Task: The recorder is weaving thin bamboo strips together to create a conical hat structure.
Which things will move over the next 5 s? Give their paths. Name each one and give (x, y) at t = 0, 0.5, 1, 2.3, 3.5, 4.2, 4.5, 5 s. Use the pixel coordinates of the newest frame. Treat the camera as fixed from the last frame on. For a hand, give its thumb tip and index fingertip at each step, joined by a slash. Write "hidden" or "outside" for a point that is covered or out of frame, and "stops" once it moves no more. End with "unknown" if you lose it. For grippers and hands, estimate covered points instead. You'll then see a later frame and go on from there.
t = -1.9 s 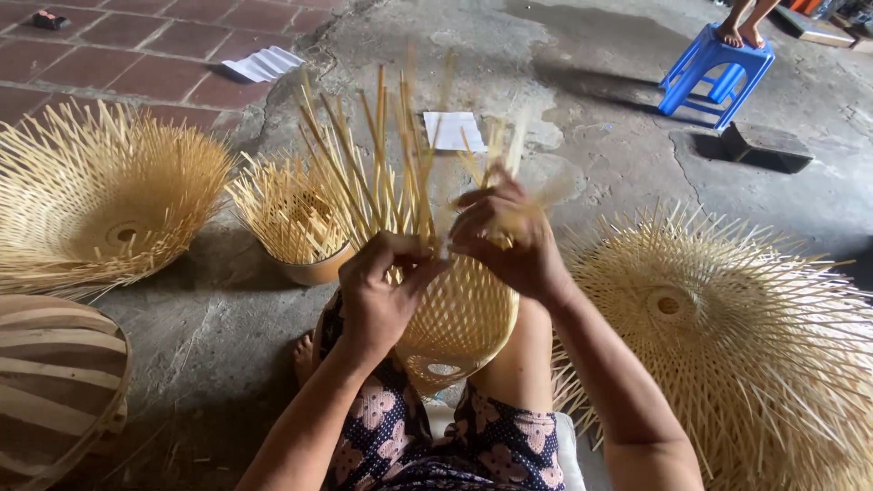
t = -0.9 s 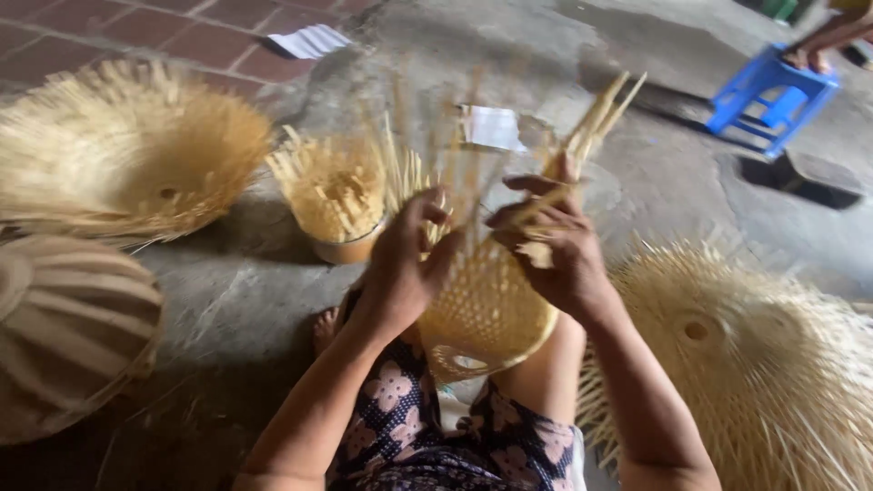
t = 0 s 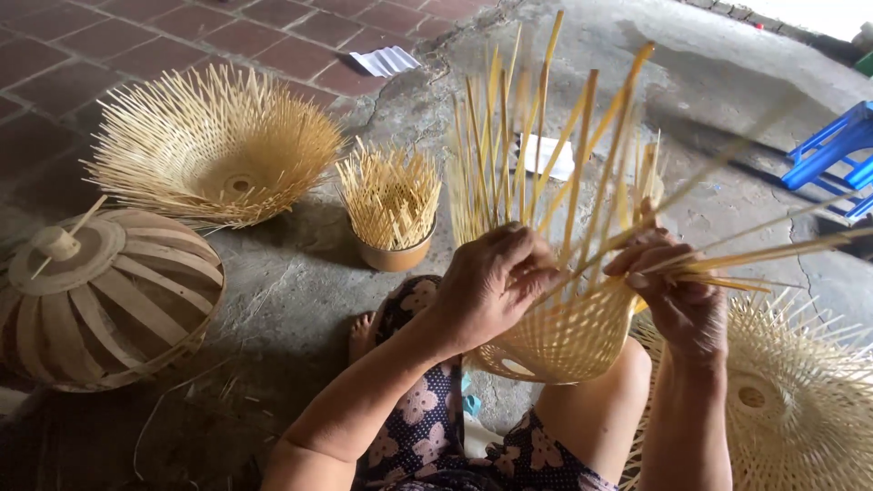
partly woven bamboo hat frame: (557, 284) (544, 292) (552, 294) (530, 289) (539, 272) (531, 291) (526, 296) (525, 298)
left hand: (559, 276)/(542, 271) (552, 276)/(542, 266) (551, 278)/(545, 276) (552, 275)/(539, 266) (508, 304)/(505, 284) (458, 287)/(443, 256) (479, 289)/(463, 253) (517, 270)/(507, 225)
right hand: (635, 279)/(640, 279) (614, 254)/(607, 246) (585, 257)/(583, 243) (557, 270)/(567, 255) (567, 265)/(567, 252) (585, 261)/(580, 261) (578, 267)/(570, 259) (569, 265)/(567, 261)

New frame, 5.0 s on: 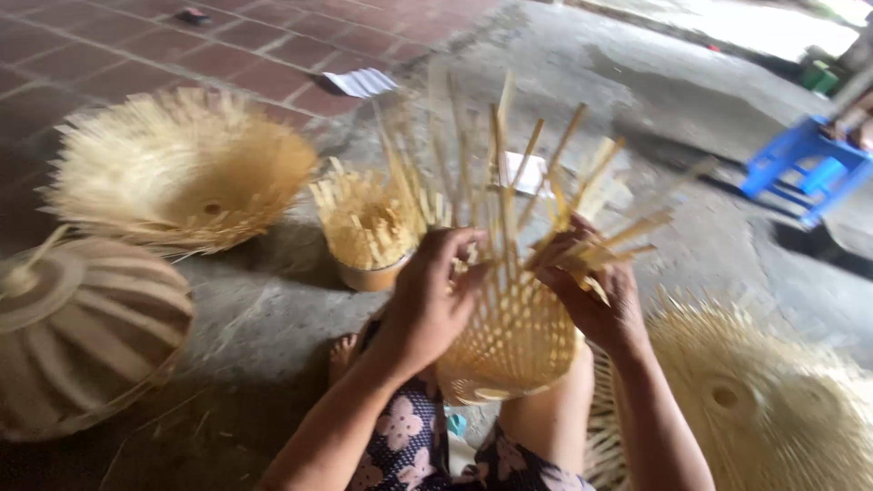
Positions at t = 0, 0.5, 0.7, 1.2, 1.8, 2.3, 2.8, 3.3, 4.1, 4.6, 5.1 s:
partly woven bamboo hat frame: (502, 303) (508, 306) (503, 307) (508, 310) (511, 308) (504, 310) (507, 307) (503, 311) (528, 292) (517, 302) (513, 313)
left hand: (493, 276)/(480, 233) (489, 286)/(480, 262) (498, 290)/(490, 249) (498, 308)/(497, 282) (506, 301)/(497, 301) (512, 293)/(502, 287) (498, 302)/(494, 313) (507, 299)/(494, 284) (599, 286)/(596, 268) (597, 305)/(594, 291) (554, 314)/(553, 309)
right hand: (543, 269)/(541, 265) (540, 268)/(540, 259) (534, 268)/(532, 259) (538, 272)/(535, 261) (530, 265)/(522, 250) (525, 294)/(531, 281) (509, 280)/(514, 221) (514, 291)/(521, 279) (632, 268)/(642, 267) (616, 280)/(623, 272) (579, 281)/(579, 282)

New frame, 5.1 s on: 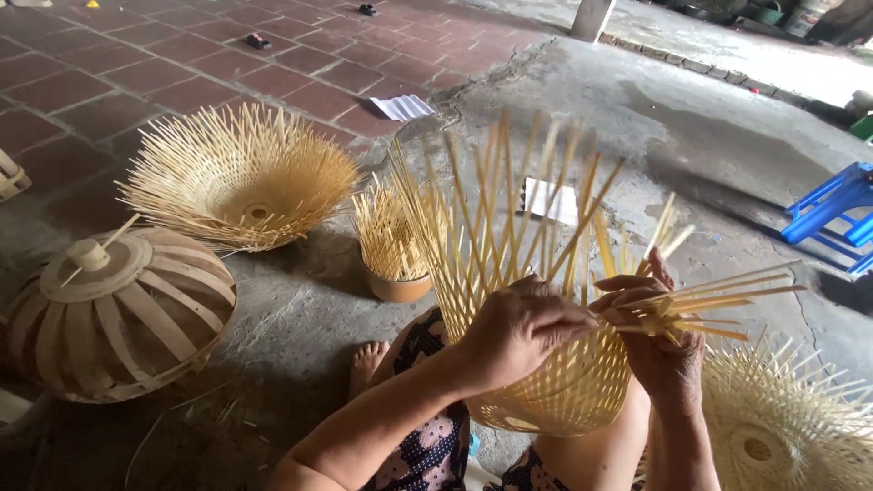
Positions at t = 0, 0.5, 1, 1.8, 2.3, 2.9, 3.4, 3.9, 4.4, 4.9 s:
left hand: (584, 334)/(584, 329) (595, 349)/(597, 344) (570, 332)/(565, 316) (523, 326)/(525, 303) (519, 320)/(512, 270) (525, 331)/(521, 320) (538, 326)/(534, 295) (562, 329)/(557, 297) (565, 331)/(568, 338) (581, 345)/(578, 357)
right hand: (611, 305)/(612, 306) (596, 320)/(595, 302) (602, 302)/(597, 307) (601, 304)/(607, 307) (600, 298)/(606, 303) (604, 298)/(608, 300) (594, 297)/(596, 295) (596, 304)/(599, 305) (595, 306)/(592, 297) (579, 310)/(577, 299)

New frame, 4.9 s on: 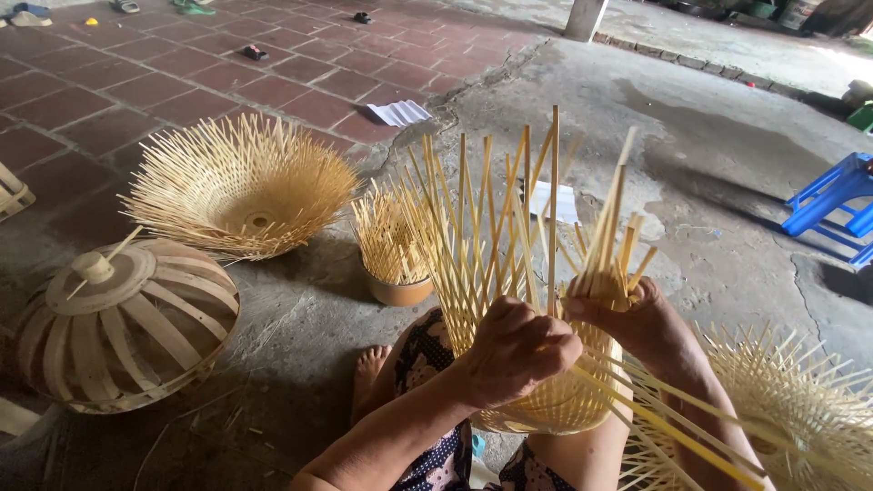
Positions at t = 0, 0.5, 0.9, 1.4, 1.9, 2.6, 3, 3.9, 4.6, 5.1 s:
partly woven bamboo hat frame: (532, 334) (527, 334) (544, 333) (546, 326) (546, 319) (525, 324) (527, 325) (518, 326) stops
left hand: (575, 343)/(572, 354) (560, 321)/(550, 313) (553, 321)/(549, 323) (539, 321)/(548, 312) (604, 331)/(617, 318) (639, 355)/(648, 346) (575, 340)/(584, 333) (573, 351)/(567, 357) (576, 337)/(561, 325) (553, 335)/(556, 329)
right hand: (574, 308)/(572, 297) (572, 329)/(581, 318) (560, 306)/(561, 280) (582, 297)/(574, 289) (653, 293)/(662, 303) (691, 307)/(694, 320) (626, 294)/(618, 292) (580, 333)/(584, 303) (583, 325)/(587, 319) (590, 305)/(600, 297)

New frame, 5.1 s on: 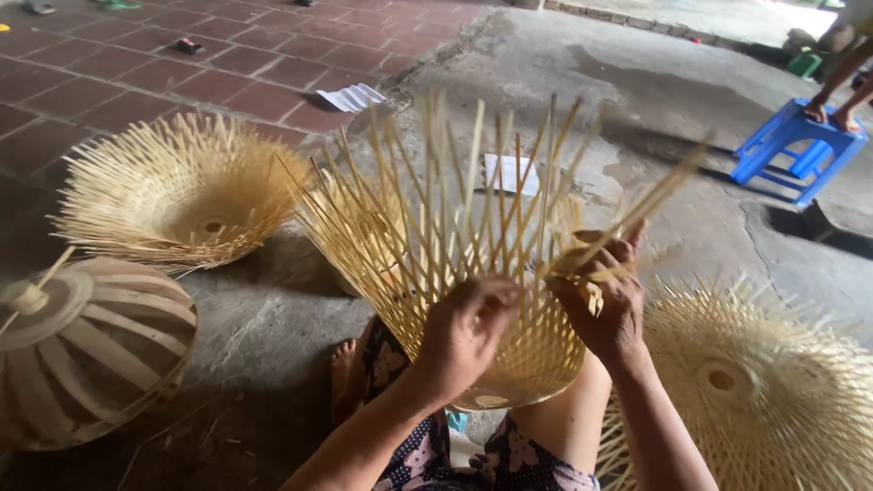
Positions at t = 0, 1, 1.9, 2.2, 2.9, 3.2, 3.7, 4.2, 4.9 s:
partly woven bamboo hat frame: (484, 311) (490, 313) (490, 316) (497, 317) (494, 323) (503, 322) stops
left hand: (518, 312)/(520, 306) (512, 288)/(503, 282) (520, 341)/(522, 315) (514, 326)/(524, 320) (515, 317)/(515, 309) (518, 322)/(513, 310) (533, 319)/(536, 319) (526, 307)/(522, 290) (523, 310)/(513, 301)
right hand: (551, 278)/(559, 269) (543, 289)/(552, 280) (543, 303)/(548, 252) (544, 297)/(543, 275) (533, 301)/(529, 299) (537, 294)/(544, 266) (538, 295)/(538, 275) (535, 291)/(543, 280) (536, 296)/(541, 285)

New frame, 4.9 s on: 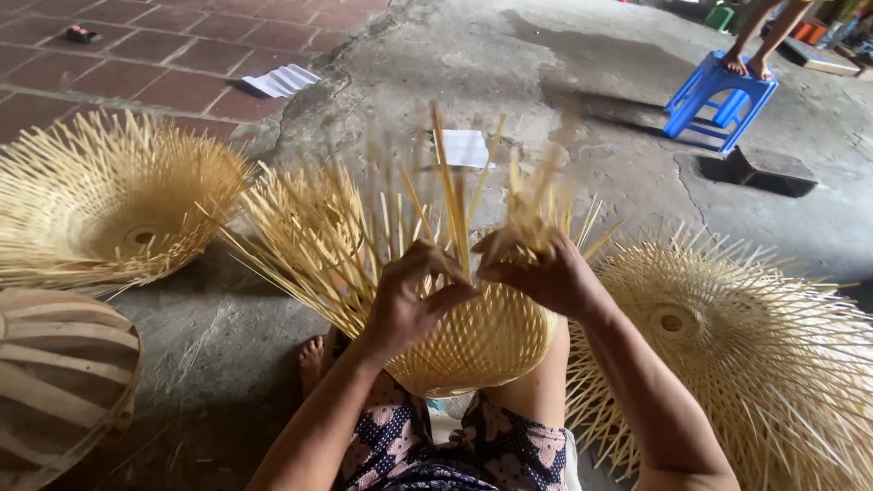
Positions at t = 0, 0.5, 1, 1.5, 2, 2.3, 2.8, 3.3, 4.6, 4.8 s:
partly woven bamboo hat frame: (453, 300) (451, 299) (436, 308) (465, 288) (485, 271) (488, 268) (456, 289) (449, 294) (464, 298) (462, 295)
left hand: (471, 287)/(460, 281) (464, 292)/(458, 298) (450, 280)/(452, 263) (428, 253)/(409, 212) (459, 263)/(449, 215) (464, 268)/(463, 256) (429, 267)/(414, 214) (436, 279)/(423, 233) (463, 293)/(454, 291) (458, 285)/(455, 286)
right hand: (484, 271)/(488, 260) (468, 266)/(464, 215) (478, 287)/(477, 279) (523, 256)/(523, 263) (553, 270)/(556, 277) (587, 283)/(592, 285) (513, 258)/(512, 194) (498, 256)/(492, 248) (481, 253)/(479, 243) (483, 253)/(481, 243)

